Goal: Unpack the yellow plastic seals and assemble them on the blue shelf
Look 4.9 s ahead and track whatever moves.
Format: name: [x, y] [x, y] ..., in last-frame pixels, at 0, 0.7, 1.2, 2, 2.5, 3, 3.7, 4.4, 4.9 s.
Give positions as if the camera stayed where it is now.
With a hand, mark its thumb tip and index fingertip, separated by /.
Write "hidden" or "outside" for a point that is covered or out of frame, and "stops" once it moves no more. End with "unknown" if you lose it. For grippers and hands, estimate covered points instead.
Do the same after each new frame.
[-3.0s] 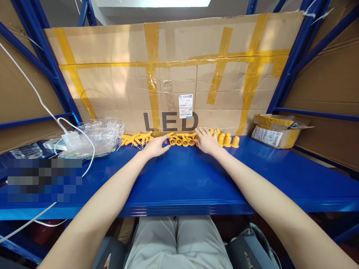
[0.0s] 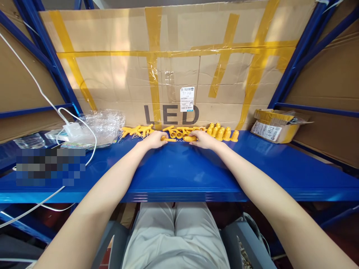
yellow plastic bell-shaped cap: [190, 139] [186, 137] [183, 138] stops
right hand: [190, 143]/[187, 139] [186, 141]/[182, 135] [185, 139]/[188, 139] [186, 130]/[189, 142] [185, 133]/[188, 142] [184, 137]/[187, 136] [186, 129]/[186, 138] [184, 132]/[188, 139] [184, 138]/[187, 138]

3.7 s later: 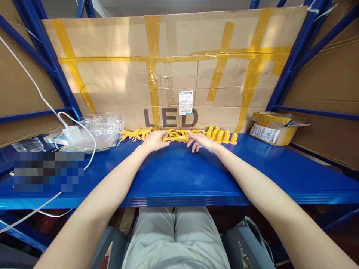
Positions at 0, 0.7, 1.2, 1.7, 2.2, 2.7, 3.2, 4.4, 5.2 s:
yellow plastic bell-shaped cap: [182, 139] [182, 138] [182, 139] [182, 140] [184, 134] [193, 125] hidden hidden hidden
yellow T-shaped seal with metal spiral: [169, 139] [169, 139] [169, 139] [169, 140] [171, 135] [185, 125] hidden hidden hidden
yellow plastic bell-shaped cap: hidden hidden hidden hidden hidden hidden hidden [208, 143] [189, 144]
left hand: [169, 142]/[166, 140] [170, 142]/[166, 140] [170, 142]/[167, 140] [171, 142]/[167, 140] [173, 143]/[171, 129] [167, 141]/[166, 131] [167, 142]/[167, 134] [154, 139]/[158, 137] [141, 142]/[146, 138]
right hand: [186, 132]/[186, 141] [184, 135]/[188, 142] [183, 141]/[186, 141] [183, 138]/[186, 142] [187, 135]/[191, 133] [195, 133]/[191, 126] [190, 141]/[185, 129] [202, 140]/[202, 138] [186, 149]/[187, 143]

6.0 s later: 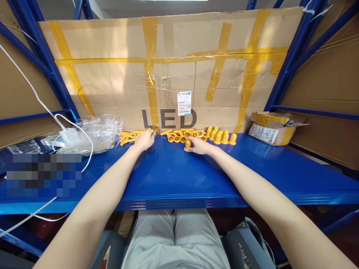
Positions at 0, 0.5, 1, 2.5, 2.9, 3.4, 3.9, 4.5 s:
yellow plastic bell-shaped cap: [188, 145] [188, 143] [184, 144] [183, 141] stops
yellow T-shaped seal with metal spiral: [150, 133] [162, 143] [165, 144] [169, 141] stops
left hand: [154, 134]/[154, 137] [169, 147]/[165, 143] [174, 148]/[167, 144] [167, 143]/[167, 139] [167, 143]/[166, 140] [168, 144]/[167, 142] [166, 142]/[165, 137] [167, 141]/[166, 137]
right hand: [185, 150]/[186, 144] [187, 148]/[187, 142] [186, 147]/[185, 143] [183, 143]/[182, 140] [185, 144]/[185, 138] [185, 143]/[185, 136] [183, 135]/[187, 142] [184, 134]/[188, 144]

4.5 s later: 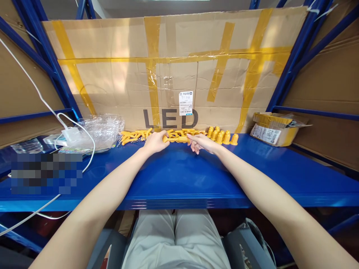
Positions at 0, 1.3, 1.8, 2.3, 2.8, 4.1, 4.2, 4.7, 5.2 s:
yellow plastic bell-shaped cap: [182, 140] [181, 139] [182, 139] [183, 140] [183, 140] [186, 125] [183, 125] hidden hidden
yellow T-shaped seal with metal spiral: [169, 139] [169, 139] [169, 139] [170, 139] [170, 140] [177, 124] [176, 126] hidden hidden
left hand: [168, 141]/[167, 137] [170, 142]/[166, 137] [172, 142]/[167, 137] [173, 142]/[168, 137] [173, 142]/[168, 137] [161, 138]/[160, 133] [161, 138]/[160, 134] [163, 140]/[163, 136] [164, 142]/[163, 143]
right hand: [185, 134]/[189, 145] [184, 140]/[185, 142] [184, 135]/[188, 144] [186, 132]/[187, 145] [185, 135]/[184, 142] [184, 131]/[183, 127] [183, 132]/[180, 131] [183, 132]/[183, 124] [220, 136]/[218, 133]

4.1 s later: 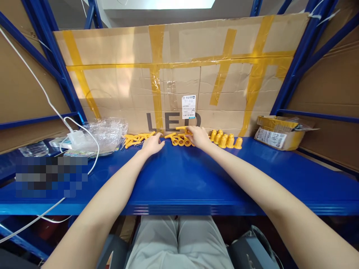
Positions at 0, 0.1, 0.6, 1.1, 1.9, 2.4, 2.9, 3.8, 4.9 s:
yellow plastic bell-shaped cap: hidden hidden hidden [222, 144] [207, 147] [197, 148] [197, 148] [196, 147] [192, 144]
yellow T-shaped seal with metal spiral: hidden hidden hidden hidden hidden [129, 137] [129, 137] [156, 136] [163, 140]
left hand: [164, 141]/[163, 136] [164, 142]/[163, 137] [166, 144]/[166, 139] [167, 145]/[166, 146] [167, 145]/[166, 146] [139, 145]/[138, 138] [137, 144]/[138, 141] [158, 136]/[159, 133] [166, 142]/[165, 142]
right hand: [187, 134]/[186, 130] [186, 136]/[183, 134] [186, 135]/[186, 127] [223, 139]/[221, 136] [206, 143]/[207, 143] [193, 147]/[199, 143] [194, 146]/[199, 143] [194, 151]/[199, 149] [194, 149]/[193, 145]

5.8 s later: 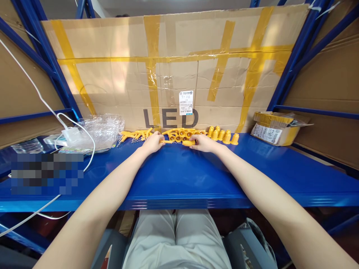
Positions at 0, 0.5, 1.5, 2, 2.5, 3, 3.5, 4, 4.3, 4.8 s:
yellow T-shaped seal with metal spiral: [164, 142] [169, 141] stops
left hand: [164, 143]/[164, 142] [169, 143]/[168, 140] stops
right hand: [191, 147]/[189, 143] [188, 145]/[186, 141] [187, 145]/[186, 137] [187, 132]/[190, 145] [186, 138]/[189, 142] [187, 142]/[187, 137] [189, 131]/[189, 144] [186, 139]/[187, 141] [186, 137]/[190, 141] [186, 135]/[189, 139]

